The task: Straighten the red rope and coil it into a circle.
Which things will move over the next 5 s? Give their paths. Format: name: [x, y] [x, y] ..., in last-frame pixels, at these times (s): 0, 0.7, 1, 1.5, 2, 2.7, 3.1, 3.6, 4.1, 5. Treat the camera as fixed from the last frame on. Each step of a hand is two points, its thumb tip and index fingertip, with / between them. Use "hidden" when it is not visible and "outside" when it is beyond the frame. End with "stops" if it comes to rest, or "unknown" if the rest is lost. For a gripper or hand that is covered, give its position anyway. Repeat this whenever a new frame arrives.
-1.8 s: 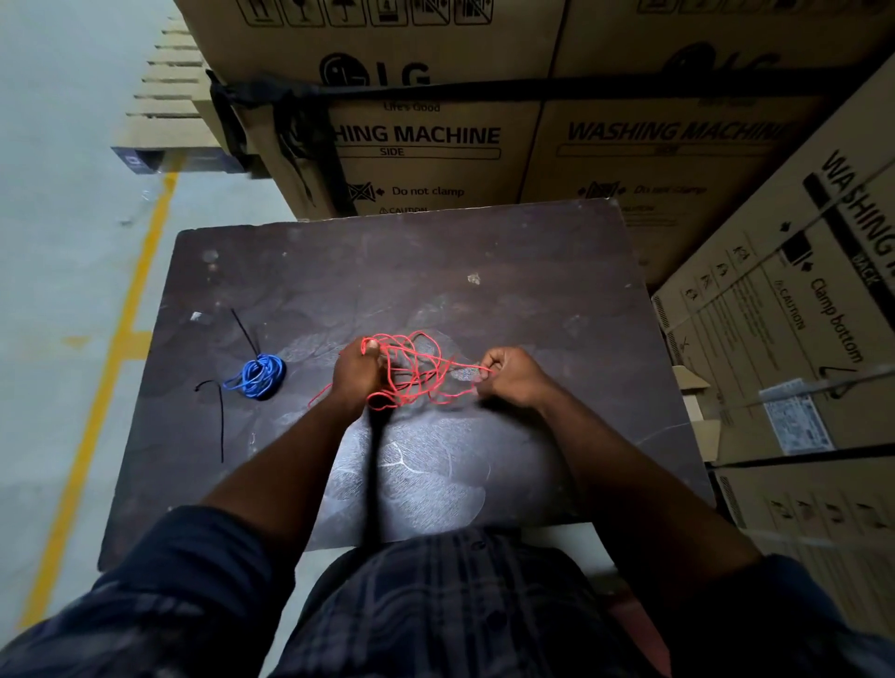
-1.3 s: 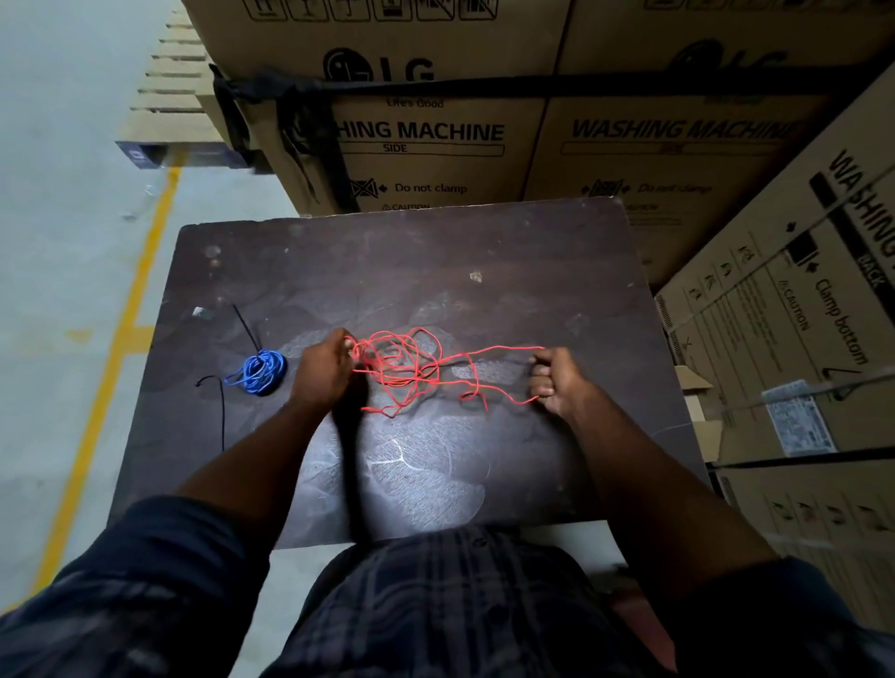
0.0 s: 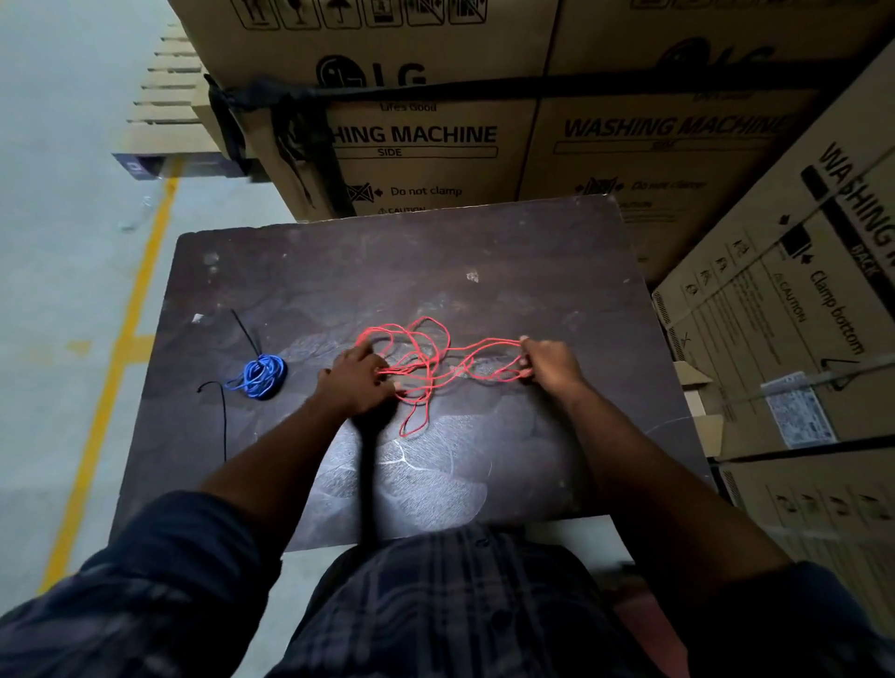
red rope: [424, 366] [433, 361] [442, 359] [441, 356] [442, 357] [441, 362] [440, 368] [428, 366] [429, 360] [441, 394]
left hand: [395, 387]/[381, 376] [409, 416]/[395, 386] [376, 415]/[364, 399] [397, 365]/[396, 378] [395, 357]/[378, 332] [358, 342]/[369, 345] [350, 335]/[349, 348] [382, 340]/[392, 342] [279, 352]/[277, 359] [407, 391]/[431, 375]
right hand: [523, 337]/[519, 365] [432, 402]/[432, 388] [479, 428]/[474, 385] [432, 394]/[444, 367] [454, 364]/[457, 364] [506, 349]/[497, 367] [504, 364]/[508, 383] [458, 387]/[446, 380] [512, 370]/[505, 369] [455, 385]/[440, 382]

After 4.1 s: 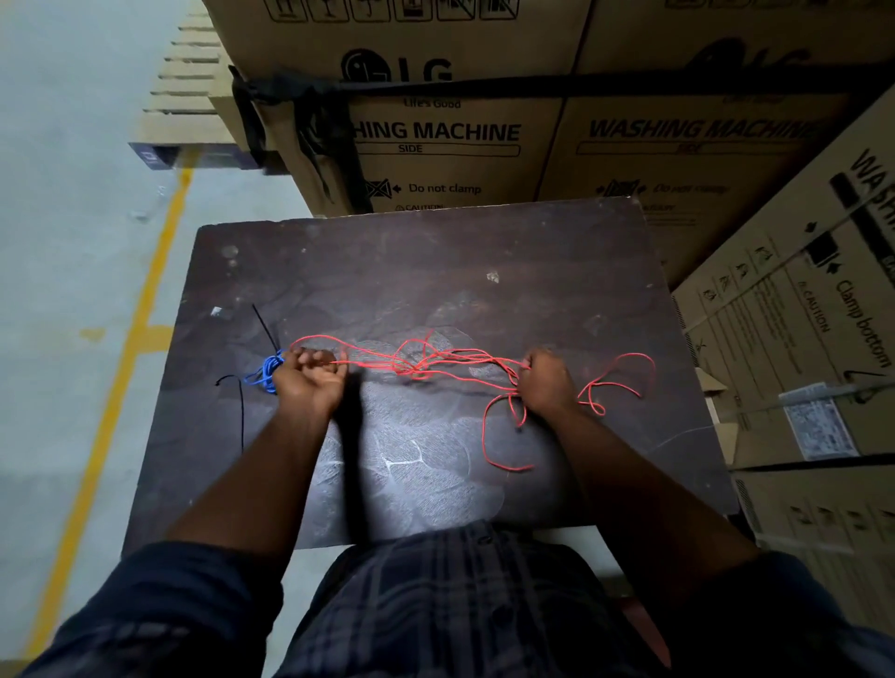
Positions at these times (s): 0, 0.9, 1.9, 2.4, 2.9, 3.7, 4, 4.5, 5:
red rope: [450, 361] [462, 396] [446, 364] [465, 360] [468, 377] [479, 366] [467, 345] [458, 334] [453, 323]
left hand: [300, 349]/[299, 356] [430, 392]/[452, 376] [323, 350]/[301, 334] [379, 375]/[379, 369] [409, 388]/[412, 387] [429, 382]/[421, 383] [373, 344]/[380, 338] [404, 344]/[399, 350] [388, 345]/[387, 344]
right hand: [533, 373]/[525, 371] [476, 387]/[461, 384] [507, 408]/[534, 410] [510, 395]/[526, 398] [497, 395]/[484, 383] [516, 361]/[514, 372] [547, 348]/[552, 358] [501, 368]/[495, 329] [501, 316]/[496, 331]

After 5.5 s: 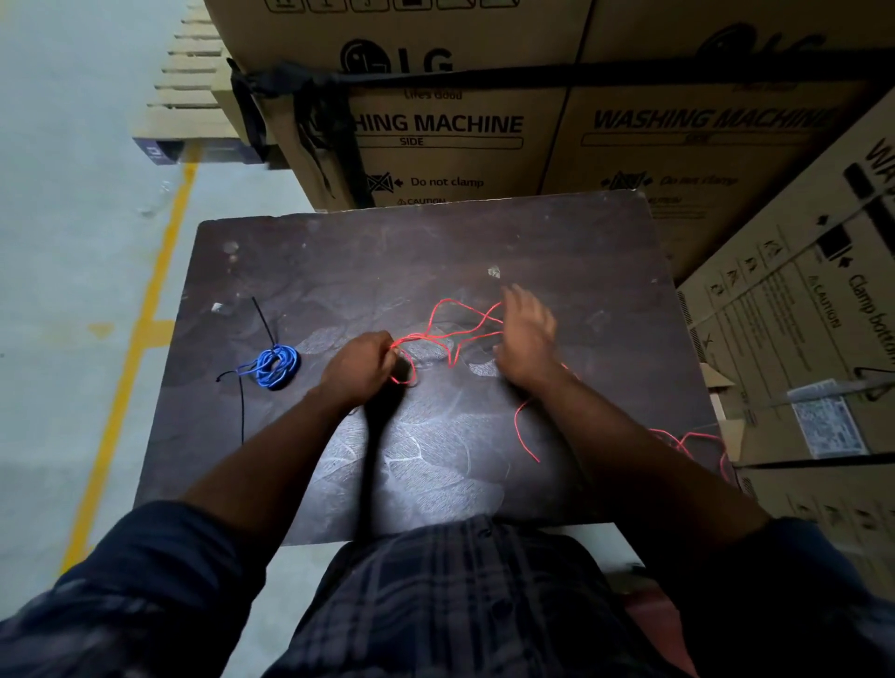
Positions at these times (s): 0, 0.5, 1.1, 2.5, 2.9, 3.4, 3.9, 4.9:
red rope: [454, 335] [449, 354] [470, 346] [501, 361] [494, 367] [489, 367] [495, 376] [402, 401]
left hand: [390, 352]/[388, 357] [390, 369]/[397, 362] [368, 359]/[378, 347] [373, 362]/[378, 369] [342, 354]/[352, 349] [321, 344]/[320, 346] [321, 317]/[330, 323] [375, 331]/[377, 351]
right hand: [503, 347]/[507, 297] [469, 347]/[468, 347] [509, 344]/[502, 320] [400, 357]/[399, 337] [404, 333]/[405, 324] [411, 335]/[406, 326] [338, 384]/[330, 390] [483, 230]/[478, 210]

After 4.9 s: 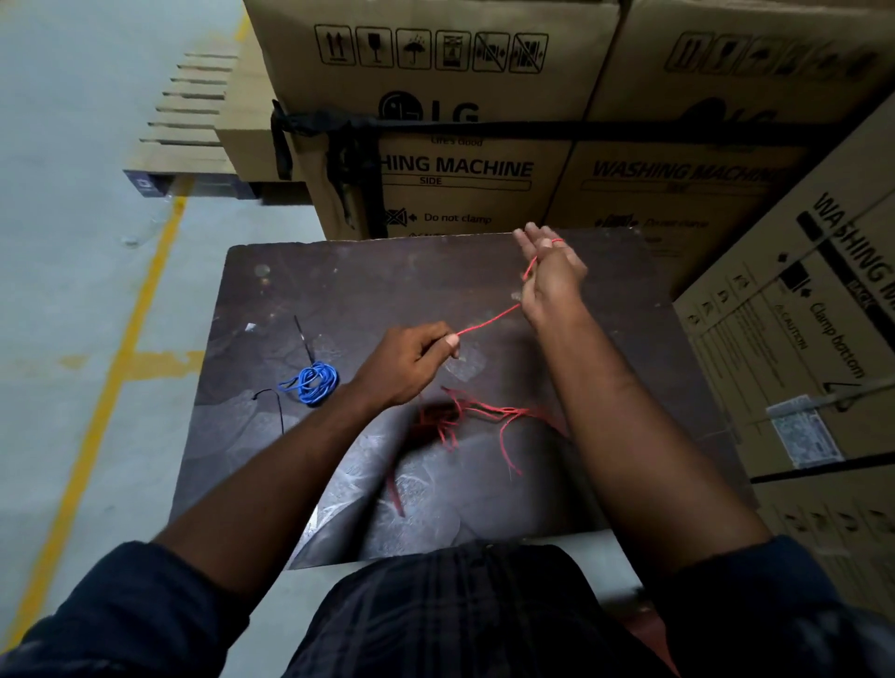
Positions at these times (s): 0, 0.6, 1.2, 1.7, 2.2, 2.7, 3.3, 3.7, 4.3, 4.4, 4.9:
red rope: [468, 405] [475, 384] [513, 390] [522, 408] [529, 405] [533, 399] [513, 398] [543, 401] [516, 421] [516, 424] [530, 423]
left hand: [451, 337]/[452, 356] [429, 252]/[437, 264] [493, 310]/[492, 337] [509, 297]/[501, 306] [485, 285]/[480, 303] [548, 352]/[529, 358] [490, 306]/[482, 320] [512, 344]/[505, 368] [508, 321]/[498, 334] [492, 313]/[487, 322] [471, 312]/[474, 332]
right hand: [536, 252]/[533, 235] [474, 311]/[467, 321] [580, 192]/[577, 184] [533, 293]/[522, 300] [579, 325]/[572, 311] [605, 237]/[590, 227] [524, 354]/[533, 377] [603, 224]/[609, 231] [550, 337]/[553, 358] [545, 348]/[554, 380] [550, 302]/[569, 334]

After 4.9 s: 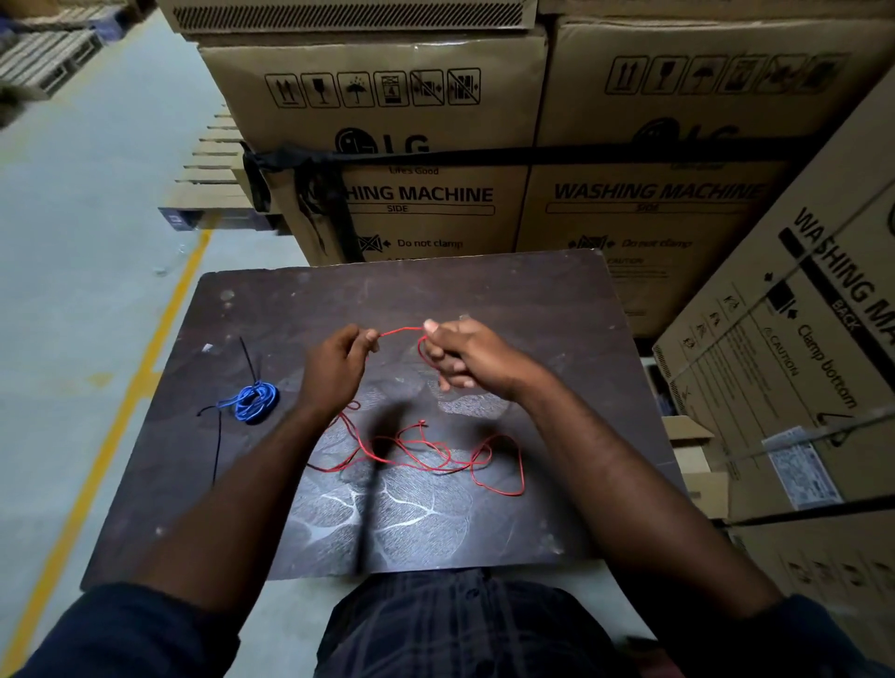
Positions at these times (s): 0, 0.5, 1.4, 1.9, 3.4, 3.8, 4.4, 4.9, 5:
red rope: [413, 445] [434, 440] [412, 449] [430, 447] [422, 434] [412, 429] [413, 430] [426, 440] [432, 449]
left hand: [370, 332]/[374, 353] [426, 393]/[420, 404] [368, 322]/[370, 338] [423, 341]/[413, 362] [429, 342]/[419, 367] [432, 333]/[423, 357] [376, 298]/[379, 320] [431, 356]/[433, 376] [441, 356]/[445, 374]
right hand: [423, 323]/[437, 354] [496, 245]/[481, 251] [411, 323]/[416, 347] [446, 259]/[442, 250] [466, 245]/[461, 243] [471, 250]/[458, 258] [390, 323]/[407, 352] [458, 259]/[453, 255] [457, 268]/[456, 258]

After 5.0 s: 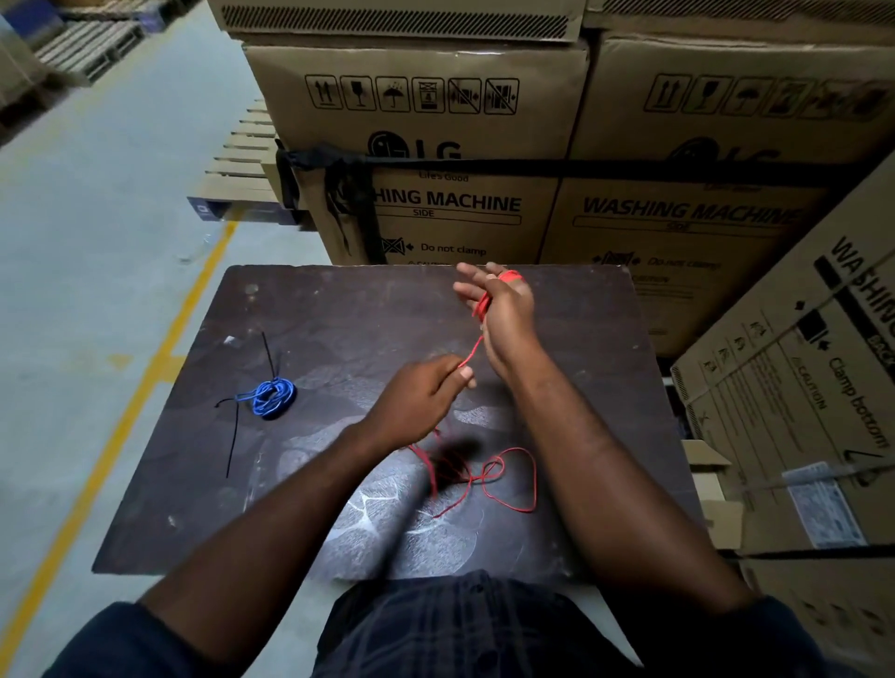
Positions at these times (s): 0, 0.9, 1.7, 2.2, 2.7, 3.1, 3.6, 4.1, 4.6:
red rope: [450, 461] [429, 449] [438, 446] [432, 448] [423, 429] [431, 423] [445, 444] [401, 452] [423, 427]
left hand: [466, 368]/[469, 386] [393, 337]/[405, 347] [372, 358]/[385, 372] [348, 360]/[351, 367] [409, 344]/[403, 324] [417, 331]/[429, 339] [462, 355]/[456, 373] [414, 320]/[408, 335] [427, 370]/[429, 390]
right hand: [487, 280]/[488, 270] [438, 308]/[455, 339] [564, 258]/[576, 278] [564, 274]/[572, 296] [469, 299]/[476, 324] [509, 271]/[508, 293] [487, 283]/[465, 309] [450, 320]/[469, 357] [568, 248]/[552, 257]

